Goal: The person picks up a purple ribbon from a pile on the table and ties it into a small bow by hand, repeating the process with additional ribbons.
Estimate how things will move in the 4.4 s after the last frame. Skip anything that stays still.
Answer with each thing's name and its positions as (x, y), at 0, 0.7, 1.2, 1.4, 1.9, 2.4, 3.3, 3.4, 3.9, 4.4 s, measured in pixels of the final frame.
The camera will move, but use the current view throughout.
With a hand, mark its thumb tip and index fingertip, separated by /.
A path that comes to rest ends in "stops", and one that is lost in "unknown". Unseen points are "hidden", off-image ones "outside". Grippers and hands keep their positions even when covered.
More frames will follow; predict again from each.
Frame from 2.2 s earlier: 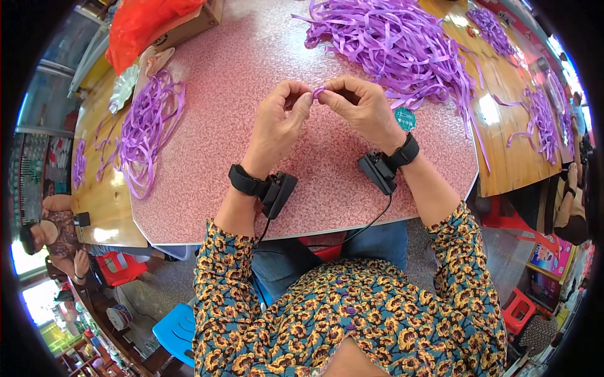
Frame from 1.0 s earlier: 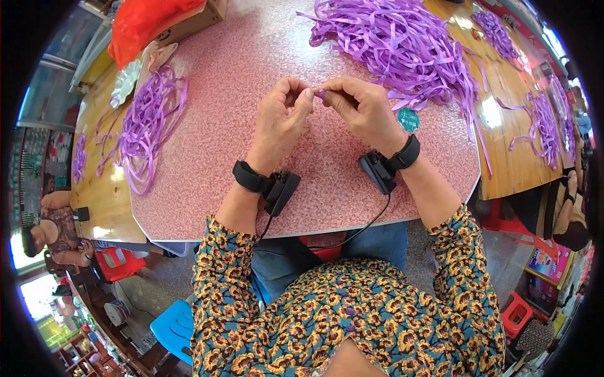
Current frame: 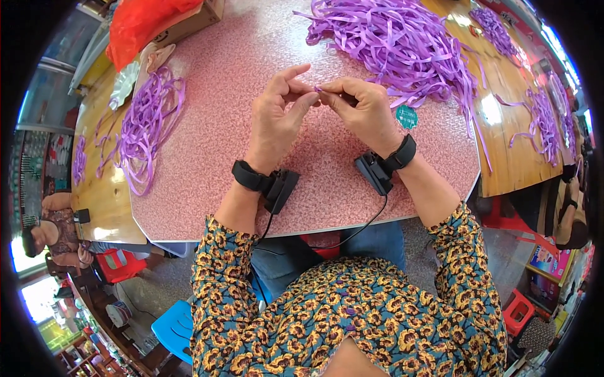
left hand: (314, 95)/(308, 68) (313, 97)/(303, 77) (316, 96)/(315, 84) (313, 93)/(312, 86) (315, 92)/(311, 88) (312, 91)/(310, 86) (314, 93)/(317, 90) (314, 92)/(315, 89) (314, 91)/(316, 86) (309, 92)/(311, 87)
right hand: (327, 95)/(323, 87) (322, 94)/(322, 97) (329, 87)/(325, 98) (327, 85)/(321, 93) (329, 83)/(322, 93) (331, 80)/(325, 94) (326, 89)/(324, 86) (325, 89)/(324, 87) (330, 83)/(326, 85) (336, 80)/(332, 79)

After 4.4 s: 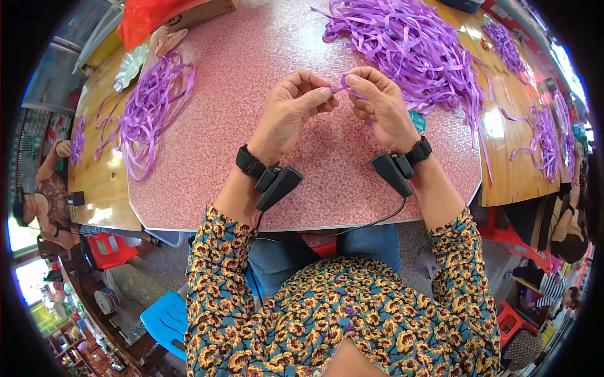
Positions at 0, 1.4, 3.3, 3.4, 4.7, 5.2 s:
purple satin ribbon: (343, 86) (325, 91) (338, 95) (338, 97) (339, 96) (338, 89)
right hand: (352, 79)/(348, 78) (338, 95)/(335, 87) (342, 87)/(337, 93) (342, 86)/(338, 93) (344, 84)/(339, 92) (352, 81)/(343, 88)

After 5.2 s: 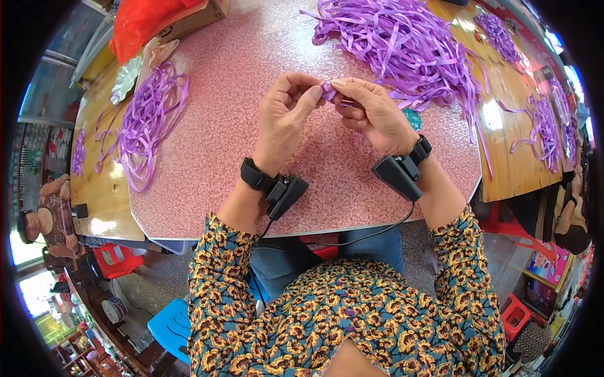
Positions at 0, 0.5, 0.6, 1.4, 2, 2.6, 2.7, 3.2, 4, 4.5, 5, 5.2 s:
left hand: (317, 89)/(315, 79) (317, 90)/(313, 79) (317, 90)/(314, 80) (322, 93)/(322, 85) (319, 92)/(317, 90) (317, 89)/(318, 87) (317, 90)/(319, 89) (324, 92)/(323, 94) stops

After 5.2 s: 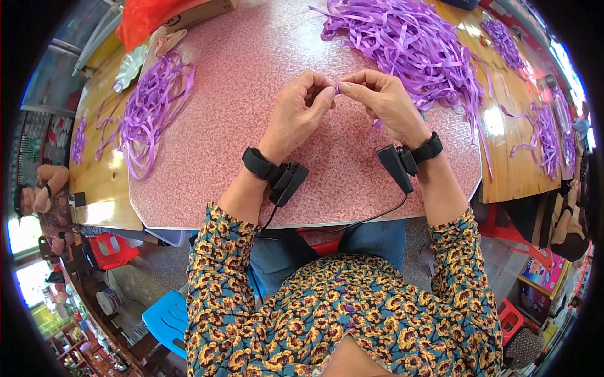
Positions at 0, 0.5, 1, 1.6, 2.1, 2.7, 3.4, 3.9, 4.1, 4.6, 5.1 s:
left hand: (333, 90)/(332, 89) (334, 90)/(332, 89) (330, 89)/(327, 88) (332, 88)/(331, 88) (332, 92)/(330, 89) (333, 93)/(332, 92) (330, 91)/(328, 90) (324, 80)/(326, 83) (335, 91)/(330, 85) (330, 95)/(326, 90) (335, 94)/(328, 89)

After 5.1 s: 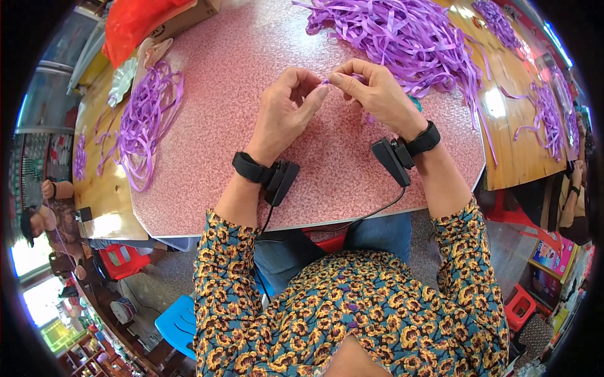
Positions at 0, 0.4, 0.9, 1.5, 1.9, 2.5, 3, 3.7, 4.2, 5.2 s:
purple satin ribbon: (326, 82) (321, 84) (325, 81) (308, 109) (300, 121) (386, 117) (380, 86) (320, 100) (306, 80) (310, 72)
left hand: (324, 90)/(316, 84) (317, 87)/(314, 86) (317, 82)/(315, 74) (296, 105)/(293, 114) (278, 111)/(284, 130) (344, 108)/(358, 107) (278, 118)/(283, 110) (297, 106)/(302, 102) (292, 82)/(295, 84) (297, 83)/(305, 87)
right hand: (332, 78)/(332, 82) (328, 83)/(328, 85) (331, 80)/(330, 85) (321, 108)/(322, 112) (317, 123)/(318, 127) (435, 105)/(425, 93) (497, 73)/(483, 69) (353, 70)/(347, 41) (307, 86)/(308, 80) (330, 66)/(330, 72)

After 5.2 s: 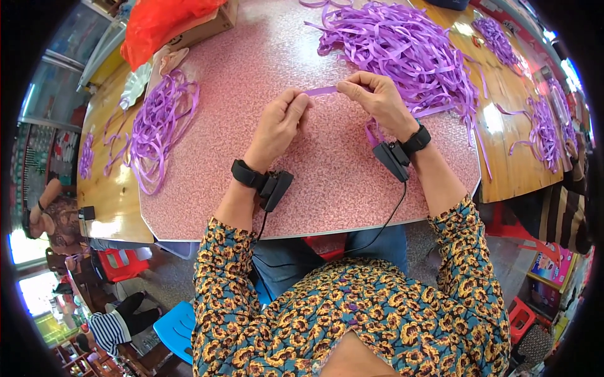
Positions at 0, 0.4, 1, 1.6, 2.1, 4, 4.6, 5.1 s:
purple satin ribbon: (322, 91) (321, 93) (314, 94) (318, 95) (322, 99) (321, 102) (327, 102) (318, 111)
left hand: (309, 101)/(316, 105) (301, 93)/(307, 80) (306, 101)/(311, 100) (312, 106)/(313, 99) (321, 116)/(321, 110) (315, 107)/(313, 102) (321, 114)/(322, 109) (309, 103)/(309, 100)
right hand: (341, 87)/(340, 92) (340, 89)/(339, 93) (333, 89)/(330, 86) (326, 99)/(323, 96) (324, 100)/(321, 107) (326, 98)/(320, 90) (326, 99)/(319, 93) (321, 108)/(313, 101)

